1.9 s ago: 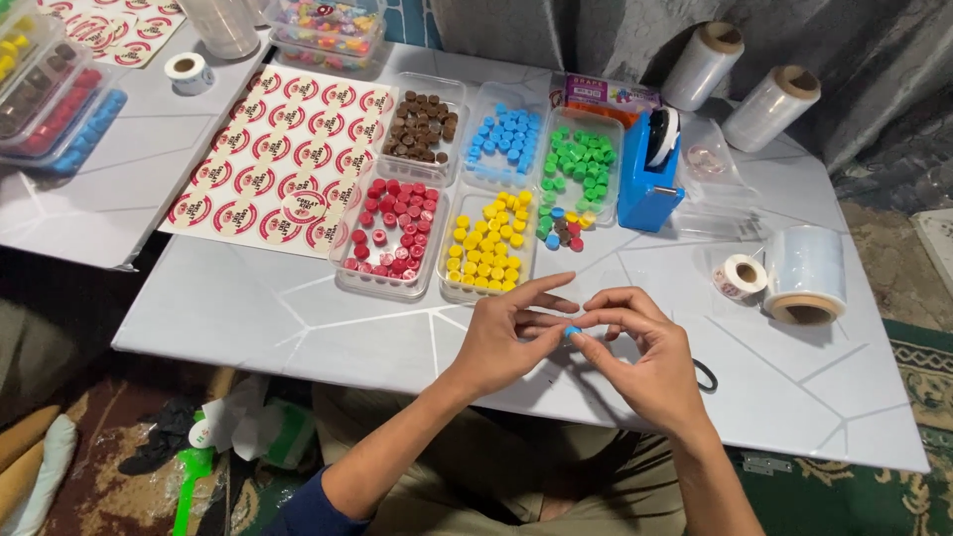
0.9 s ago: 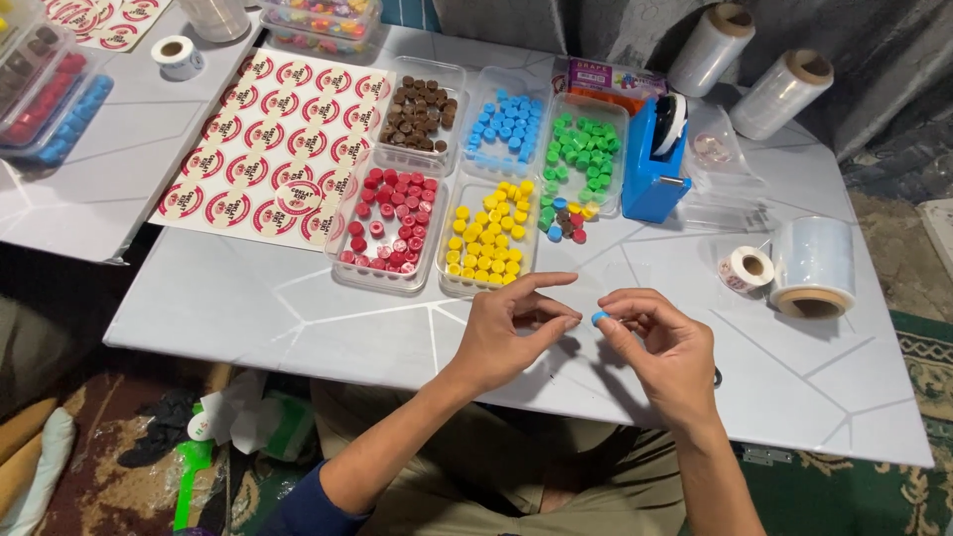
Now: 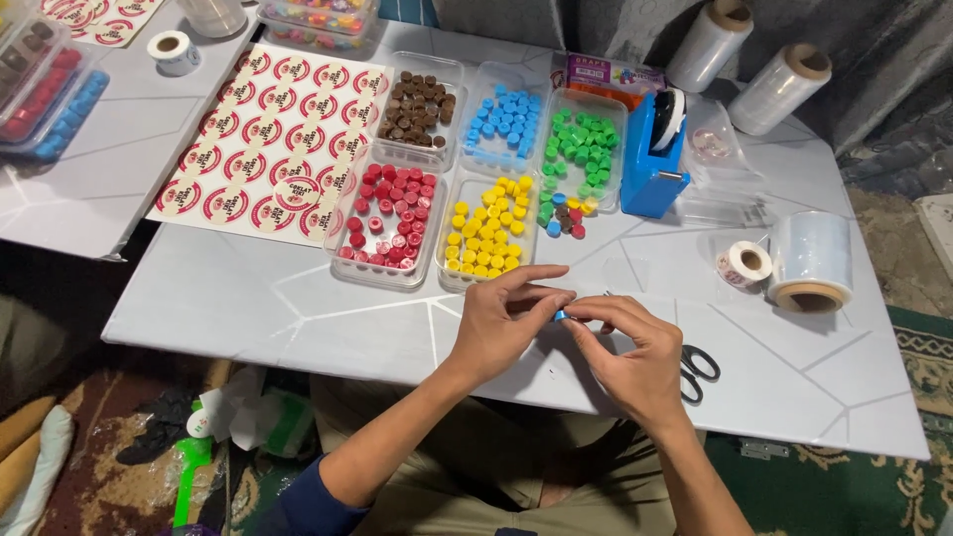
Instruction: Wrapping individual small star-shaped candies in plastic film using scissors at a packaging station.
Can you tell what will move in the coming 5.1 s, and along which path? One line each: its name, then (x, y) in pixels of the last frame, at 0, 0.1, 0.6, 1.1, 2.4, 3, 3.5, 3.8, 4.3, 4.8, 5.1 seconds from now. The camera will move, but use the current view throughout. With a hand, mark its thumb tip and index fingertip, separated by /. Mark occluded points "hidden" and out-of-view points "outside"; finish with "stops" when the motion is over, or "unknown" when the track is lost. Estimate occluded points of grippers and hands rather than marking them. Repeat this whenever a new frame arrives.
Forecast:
small blue candy: (560, 316) (560, 312) (564, 308) (567, 307) (575, 311) (571, 310) (572, 311) (568, 307) (566, 299) stops
left hand: (565, 299)/(570, 267) (567, 298)/(571, 266) (550, 289)/(558, 252) (562, 302)/(557, 247) (573, 324)/(565, 249) (569, 317)/(565, 251) (568, 314)/(567, 256) (570, 313)/(573, 267) (564, 305)/(567, 280) (559, 300)/(563, 278) (554, 294)/(563, 270)
right hand: (566, 317)/(564, 314) (567, 316)/(565, 310) (567, 314)/(572, 301) (567, 311)/(582, 291) (576, 321)/(578, 294) (575, 320)/(576, 296) (582, 304)/(599, 267) (584, 295)/(593, 267) (573, 307)/(583, 295) (565, 307)/(578, 292) (576, 309)/(569, 288)

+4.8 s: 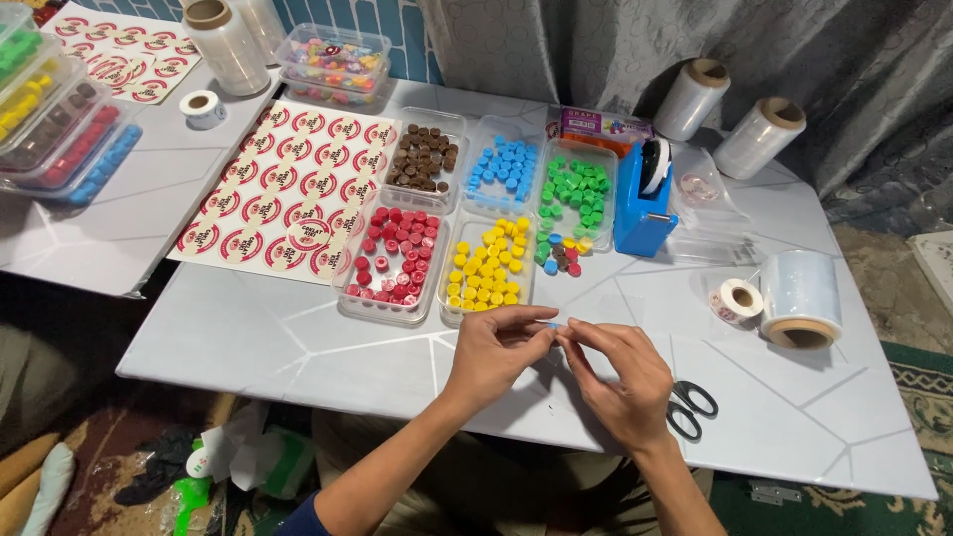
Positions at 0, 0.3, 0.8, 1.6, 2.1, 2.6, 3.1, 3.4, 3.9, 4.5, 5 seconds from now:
small blue candy: (554, 328) (555, 333) (556, 332) (558, 329) (561, 332) (562, 339) (573, 350) (569, 296) (582, 251) (585, 271) (584, 274)
left hand: (554, 332)/(558, 312) (550, 327)/(558, 304) (554, 327)/(558, 305) (554, 326)/(558, 312) (571, 355)/(562, 303) (571, 358)/(559, 287) (567, 368)/(561, 277) (570, 307)/(586, 218) (577, 259)/(577, 196) (582, 279)/(586, 218) (581, 287)/(590, 238)
right hand: (560, 339)/(571, 325) (570, 341)/(562, 321) (554, 368)/(563, 332) (552, 339)/(559, 335) (564, 338)/(568, 340) (558, 345)/(560, 326) (571, 370)/(557, 334) (575, 302)/(573, 291) (588, 253)/(589, 254) (576, 287)/(569, 249) (586, 272)/(584, 273)

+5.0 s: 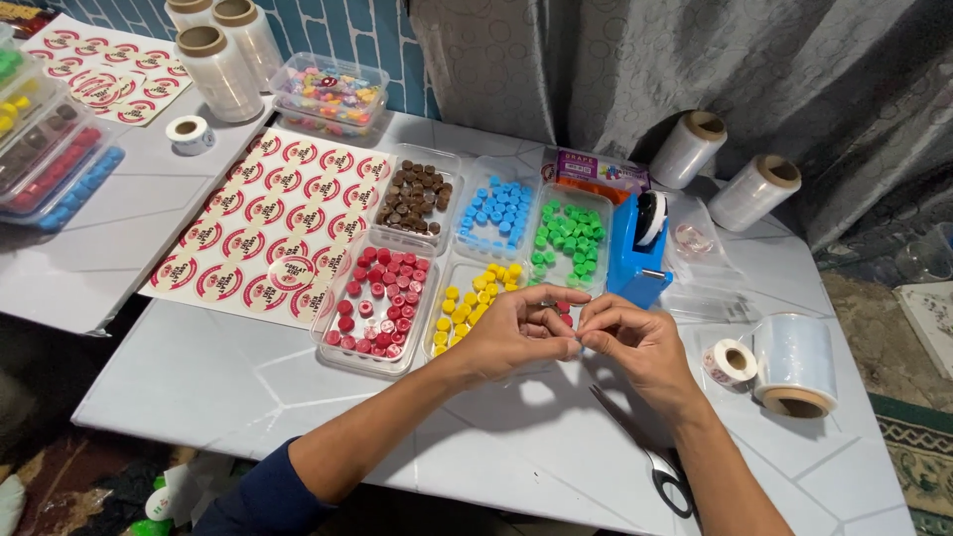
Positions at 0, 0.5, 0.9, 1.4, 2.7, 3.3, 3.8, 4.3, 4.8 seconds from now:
small blue candy: (578, 338) (581, 344) (583, 349) hidden hidden (582, 316) (578, 314) stops
left hand: (574, 353)/(585, 298) (573, 341)/(578, 307) (576, 353)/(590, 300) (569, 342)/(576, 322) (576, 313)/(570, 288) (576, 314)/(582, 293) (576, 332)/(575, 317) (571, 325)/(571, 310) (566, 316)/(568, 308)
right hand: (580, 336)/(578, 336) (579, 318)/(577, 323) (580, 349)/(567, 327) (574, 322)/(575, 325) (564, 317)/(574, 297) (574, 326)/(581, 306) (581, 316)/(581, 316) (588, 301)/(584, 308) (584, 300)/(580, 306)

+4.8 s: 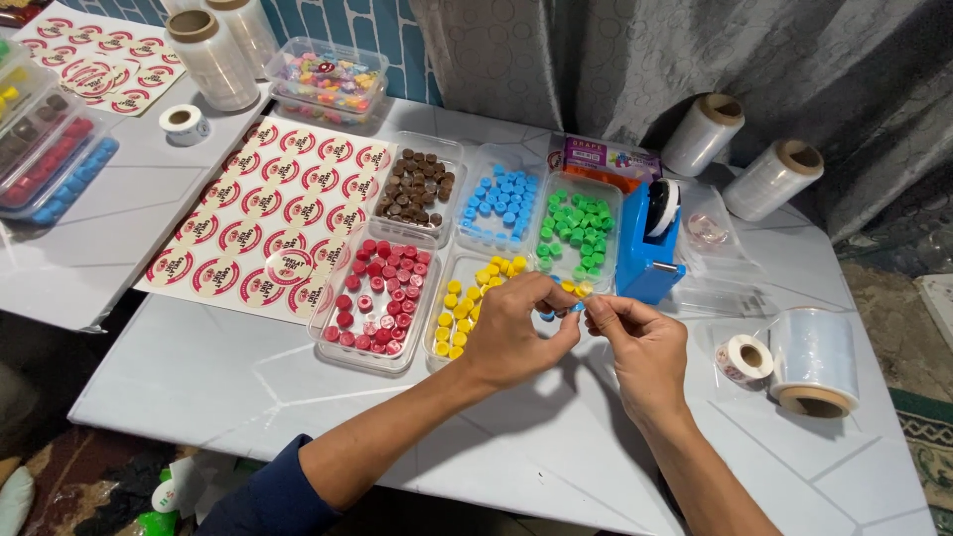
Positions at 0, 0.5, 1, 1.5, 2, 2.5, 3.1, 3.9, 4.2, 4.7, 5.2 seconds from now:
small blue candy: (578, 308) (566, 295) (563, 287) (571, 299) hidden hidden hidden (580, 326) (597, 357) (602, 378) (600, 377)
left hand: (572, 313)/(574, 306) (572, 304)/(562, 295) (575, 298)/(567, 282) (572, 310)/(567, 290) (569, 328)/(568, 285) (570, 325)/(573, 289) (571, 314)/(572, 294) (576, 334)/(587, 313) (593, 364)/(604, 345) (595, 377)/(612, 369) (593, 378)/(610, 368)
right hand: (591, 297)/(587, 302) (577, 298)/(572, 292) (589, 324)/(567, 281) (559, 322)/(575, 277) (566, 327)/(563, 301) (568, 328)/(572, 308) (571, 315)/(566, 320) (682, 248)/(685, 258) (658, 253)/(661, 258) (667, 249)/(669, 248) (662, 266)/(689, 267)

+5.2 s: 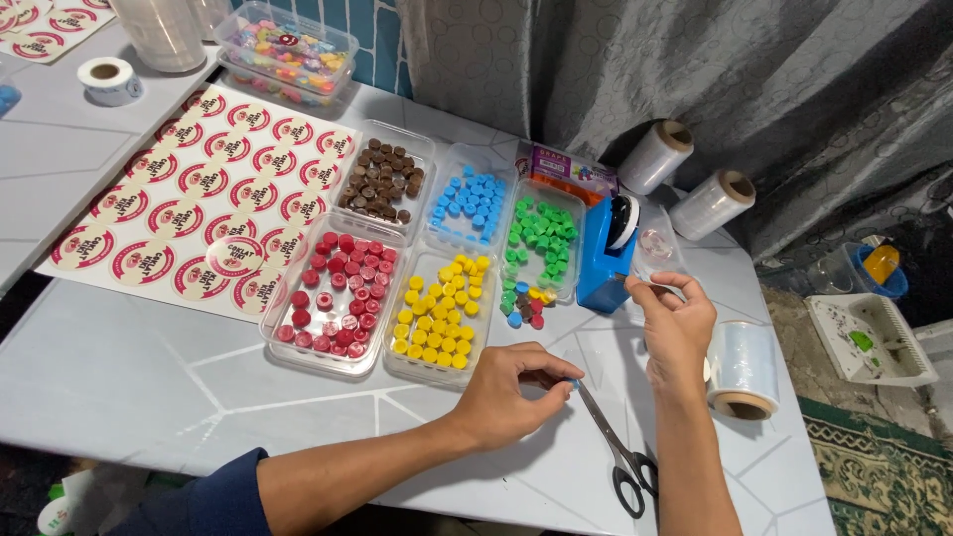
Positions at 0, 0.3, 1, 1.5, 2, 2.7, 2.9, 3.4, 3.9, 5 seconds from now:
small blue candy: (575, 384) (575, 385) (575, 386) (573, 368) (557, 329) (545, 312) (545, 312) (546, 315) hidden hidden
piece of clear tape: hidden (627, 281) (621, 286) (596, 303) (575, 318) (558, 306) (557, 307) (556, 309) (557, 309) hidden
left hand: (568, 385)/(584, 375) (569, 386)/(586, 376) (571, 389)/(587, 379) (572, 368)/(582, 358) (551, 339)/(550, 321) (545, 321)/(541, 299) (546, 324)/(543, 302) (550, 329)/(546, 304) (546, 316)/(546, 301) (552, 310)/(544, 296)
right hand: (629, 279)/(653, 282) (627, 284)/(656, 302) (620, 292)/(661, 314) (602, 303)/(606, 283) (584, 312)/(578, 310) (552, 322)/(576, 296) (552, 321)/(584, 299) (550, 321)/(578, 299) (550, 319)/(572, 303) (553, 318)/(552, 306)

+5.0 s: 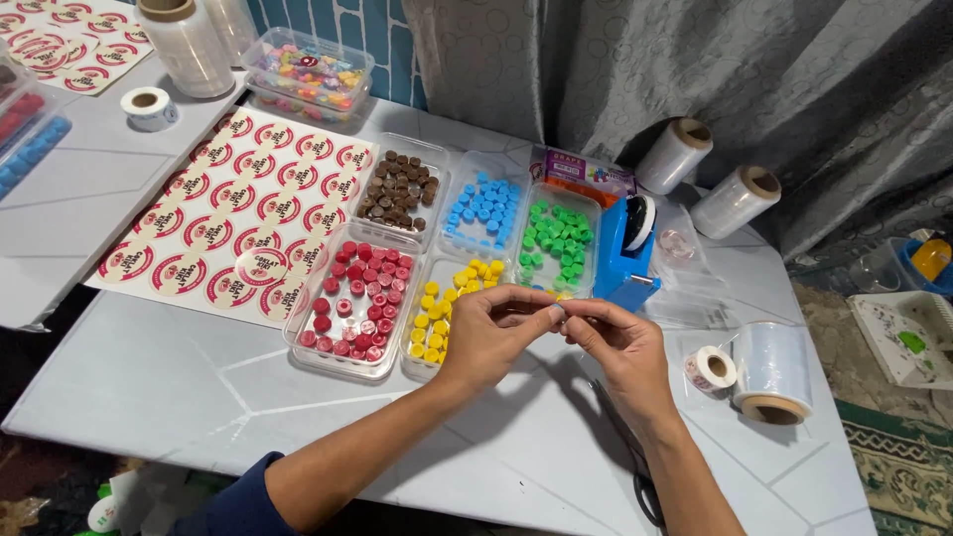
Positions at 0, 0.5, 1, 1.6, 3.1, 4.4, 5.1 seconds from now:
small blue candy: hidden hidden (562, 308) (558, 321) (540, 336) stops
left hand: (561, 311)/(553, 297) (560, 312)/(560, 300) (565, 314)/(560, 286) (550, 318)/(552, 281) (534, 278)/(534, 258) (487, 240)/(488, 236) (535, 328)/(540, 322)
right hand: (563, 320)/(562, 307) (556, 321)/(565, 308) (557, 319)/(565, 311) (554, 325)/(563, 290) (545, 348)/(542, 335) (604, 302)/(602, 293) (676, 283)/(683, 278)

